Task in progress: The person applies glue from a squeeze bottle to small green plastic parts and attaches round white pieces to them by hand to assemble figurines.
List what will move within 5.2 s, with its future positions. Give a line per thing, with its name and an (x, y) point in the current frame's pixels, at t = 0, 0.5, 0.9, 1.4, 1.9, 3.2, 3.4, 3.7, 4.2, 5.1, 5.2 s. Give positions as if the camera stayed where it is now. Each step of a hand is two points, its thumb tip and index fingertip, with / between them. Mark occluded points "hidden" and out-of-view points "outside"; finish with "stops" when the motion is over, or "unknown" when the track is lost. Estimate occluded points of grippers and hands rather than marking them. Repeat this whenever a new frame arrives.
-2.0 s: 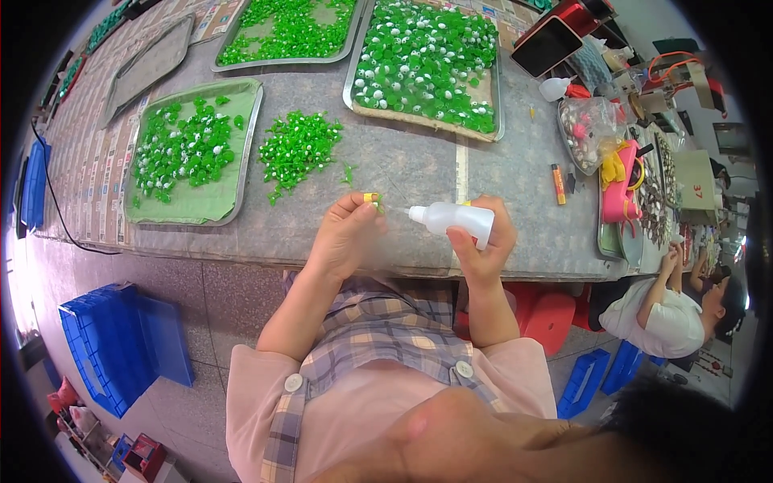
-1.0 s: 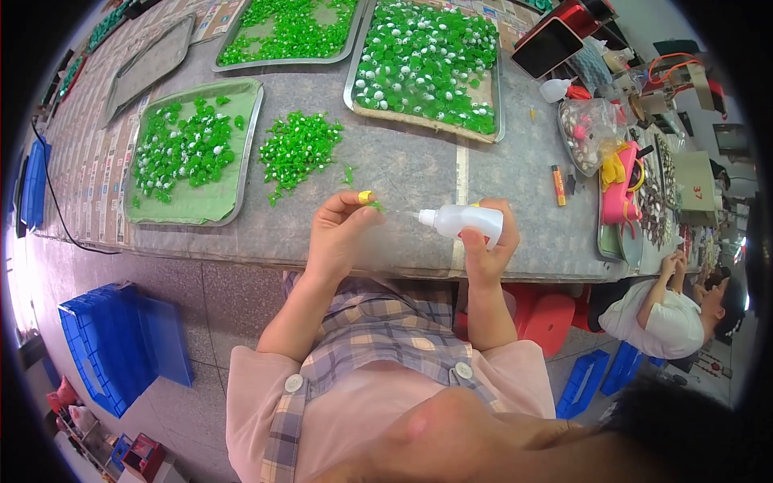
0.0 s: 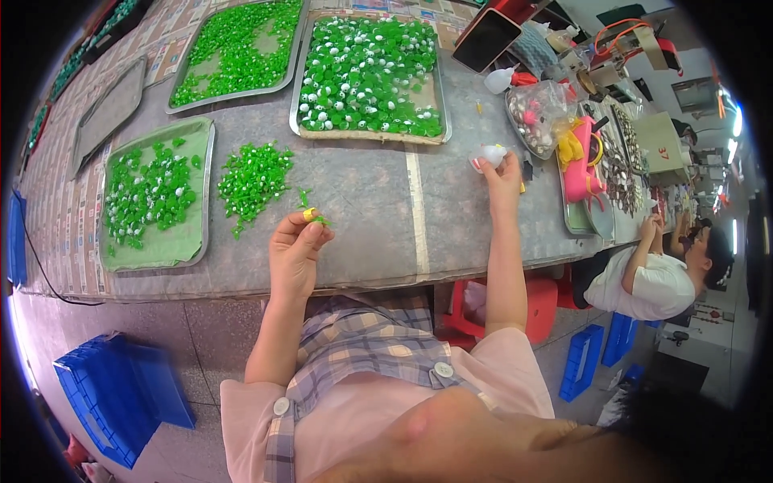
small green plastic part: (324, 224) (316, 224) (324, 217) (346, 219) (349, 224) (358, 236) hidden hidden hidden hidden hidden
round white and green figurine piece: hidden hidden (380, 163) (359, 227) (362, 224) (365, 233) (352, 240) hidden hidden hidden hidden
small green plastic part: hidden hidden hidden hidden hidden (312, 224) (312, 224) (312, 224) (320, 220) (347, 225) (348, 223)
right hand: (483, 156)/(496, 143) (391, 109)/(400, 97) (386, 170)/(382, 152) (364, 237)/(363, 220) (370, 229)/(368, 214) (376, 231)/(365, 224) (362, 234)/(351, 229) (335, 218)/(336, 207) (335, 227)/(336, 214) (493, 167)/(507, 161) (476, 161)/(491, 155)

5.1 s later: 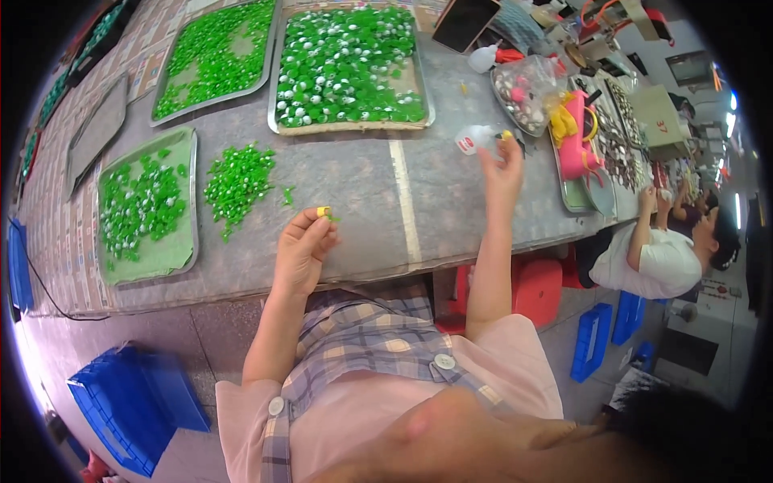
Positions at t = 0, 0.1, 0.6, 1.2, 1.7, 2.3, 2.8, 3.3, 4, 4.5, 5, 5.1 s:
white plastic glue squeeze bottle: (475, 140) (478, 139) (395, 206) (425, 197) (402, 220) (406, 218) (416, 215) (409, 218) (484, 138) stops
small green plastic part: (332, 219) (332, 216) (342, 220) (321, 220) (322, 225) (320, 222) (319, 219) (317, 223) (316, 220) (309, 223) (330, 210) (330, 209)
round white and green figurine piece: hidden hidden hidden hidden hidden hidden hidden hidden hidden hidden (361, 196) (349, 210)
left hand: (323, 219)/(326, 211) (325, 220)/(327, 212) (338, 222)/(334, 214) (318, 220)/(323, 212) (321, 223)/(324, 215) (320, 222)/(322, 221) (320, 224)/(321, 222) (321, 226)/(317, 217) (313, 221)/(312, 212) (306, 225)/(304, 215) (329, 211)/(330, 203) (329, 210)/(329, 202)
right hand: (487, 149)/(501, 142) (469, 144)/(485, 137) (387, 222)/(383, 198) (434, 206)/(441, 183) (397, 227)/(420, 210) (402, 223)/(422, 207) (415, 218)/(433, 202) (406, 223)/(421, 206) (480, 140)/(491, 127) (411, 73)/(411, 67) (367, 198)/(366, 186) (357, 211)/(352, 200)

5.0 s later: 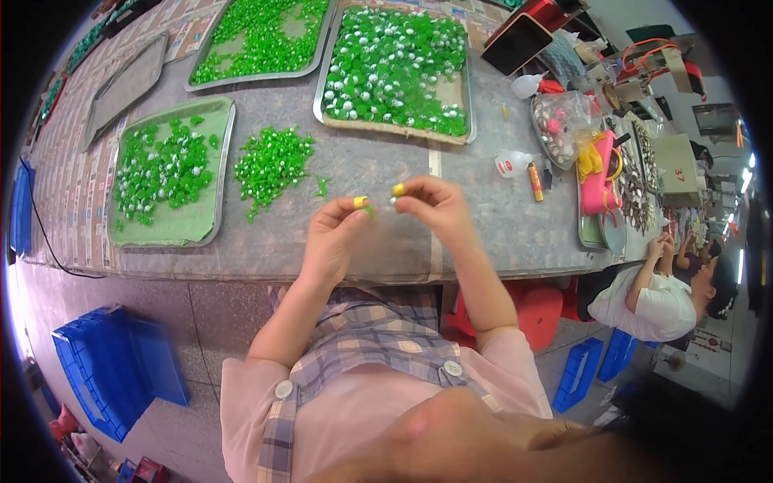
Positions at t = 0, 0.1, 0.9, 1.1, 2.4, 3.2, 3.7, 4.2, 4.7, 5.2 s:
white plastic glue squeeze bottle: (512, 164) (512, 164) (512, 164) (512, 164) (512, 164) (512, 164) (512, 164) (467, 198) (439, 226) (432, 226)
small green plastic part: (368, 210) (369, 209) (367, 221) (370, 223) (328, 223) hidden hidden hidden hidden hidden
round white and green figurine piece: (394, 200) (381, 213) (375, 222) (378, 224) (335, 220) hidden hidden hidden hidden hidden
small green plastic part: hidden hidden hidden hidden (327, 213) (366, 207) (331, 198) (356, 216) stops
left hand: (361, 211)/(362, 203) (361, 210)/(362, 202) (359, 224)/(359, 219) (362, 231)/(359, 226) (320, 230)/(317, 225) (352, 216)/(356, 204) (327, 200)/(326, 196) (348, 215)/(350, 209) stops
right hand: (400, 204)/(400, 192) (390, 215)/(385, 203) (385, 227)/(383, 214) (386, 227)/(384, 217) (358, 215)/(351, 208) (374, 200)/(369, 200) (537, 171)/(552, 170) (459, 207)/(465, 187) (430, 232)/(450, 217) (423, 232)/(443, 215)

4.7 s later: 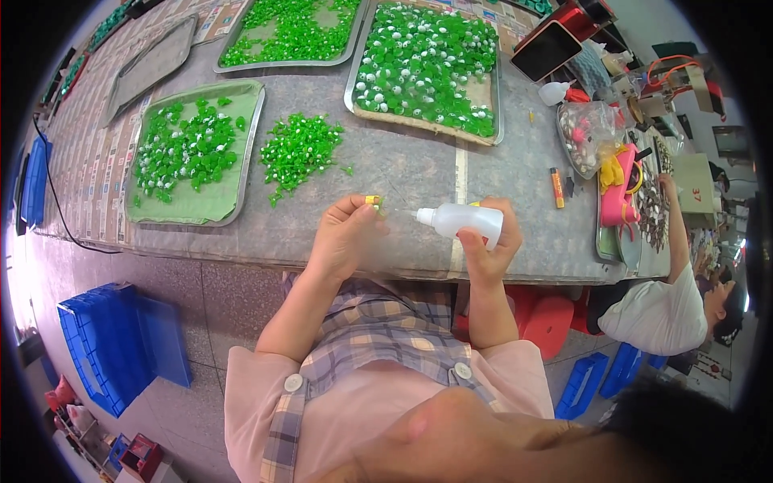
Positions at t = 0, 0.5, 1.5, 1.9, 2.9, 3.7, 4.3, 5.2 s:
white plastic glue squeeze bottle: (465, 222) (458, 221) (467, 221) (507, 194) (538, 168) stops
small green plastic part: (377, 208) (380, 207) (379, 207) (376, 205) (354, 199) (382, 211) (393, 215) (399, 224)
round white and green figurine piece: hidden hidden hidden hidden (477, 113) (405, 207) (404, 215) (406, 224)
left hand: (367, 204)/(374, 202) (369, 205)/(376, 204) (371, 209)/(369, 200) (369, 206)/(367, 196) (346, 201)/(347, 194) (376, 209)/(376, 201) (383, 215)/(383, 211) (389, 227)/(388, 223)
right hand: (456, 227)/(475, 214) (449, 226)/(470, 212) (462, 223)/(478, 214) (508, 196)/(513, 192) (483, 108)/(489, 107) (411, 217)/(409, 202) (411, 223)/(413, 209) (416, 227)/(411, 216)

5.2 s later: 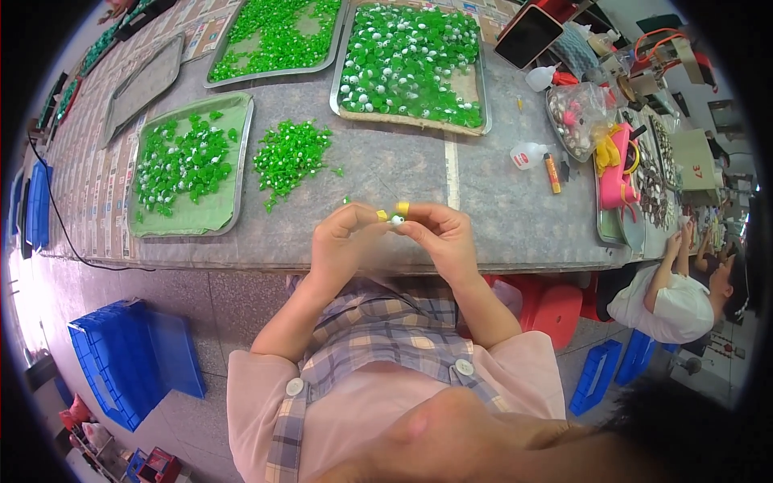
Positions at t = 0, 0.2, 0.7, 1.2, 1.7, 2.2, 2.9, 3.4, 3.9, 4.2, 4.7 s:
white plastic glue squeeze bottle: (528, 156) (528, 156) (528, 156) (528, 156) (528, 156) (527, 154) (469, 209) (452, 217) stops
small green plastic part: (345, 200) (345, 200) (345, 200) (345, 200) (359, 203) (373, 206) stops
left hand: (381, 225)/(380, 221) (382, 225)/(381, 222) (378, 230)/(376, 225) (195, 182)/(185, 179) (369, 208)/(378, 206) (366, 205)/(366, 200) (363, 204)/(366, 202) (363, 204)/(368, 201) (363, 201)/(366, 208) (364, 203)/(367, 206) (365, 208)/(365, 199)
right hand: (407, 222)/(402, 212) (406, 227)/(400, 211) (403, 223)/(392, 212) (364, 200)/(363, 192) (385, 216)/(382, 205) (528, 155)/(544, 154) (456, 216)/(479, 199) (438, 223)/(463, 207) (448, 219)/(469, 204) stops

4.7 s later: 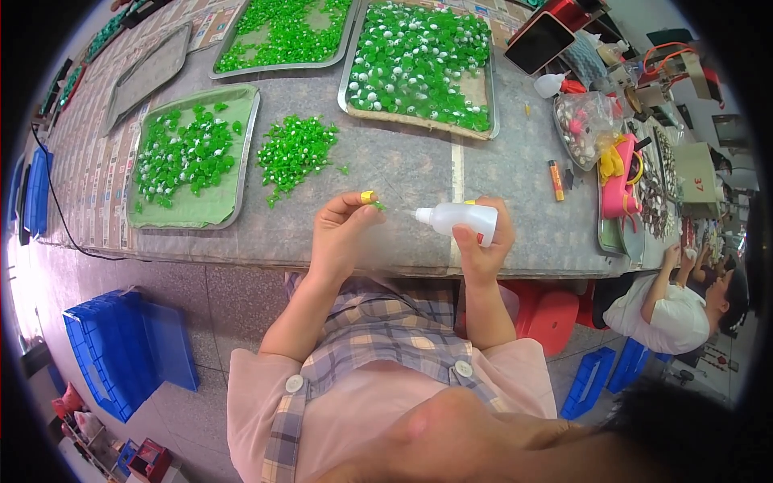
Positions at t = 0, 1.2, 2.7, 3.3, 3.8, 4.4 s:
white plastic glue squeeze bottle: (461, 220) (538, 164) stops
small green plastic part: (378, 205) (355, 202) (391, 212) (398, 217) hidden hidden
round white and green figurine piece: hidden hidden (400, 211) (405, 216) (387, 216) (384, 215)
left hand: (371, 208)/(370, 198) (349, 204)/(349, 195) (384, 216)/(382, 215) (393, 220)/(391, 217) (374, 223)/(370, 220) (376, 220)/(373, 219)
right hand: (453, 225)/(473, 211) (488, 110)/(489, 103) (407, 217)/(407, 208) (412, 219)/(406, 207) (399, 216)/(390, 208) (394, 215)/(387, 209)

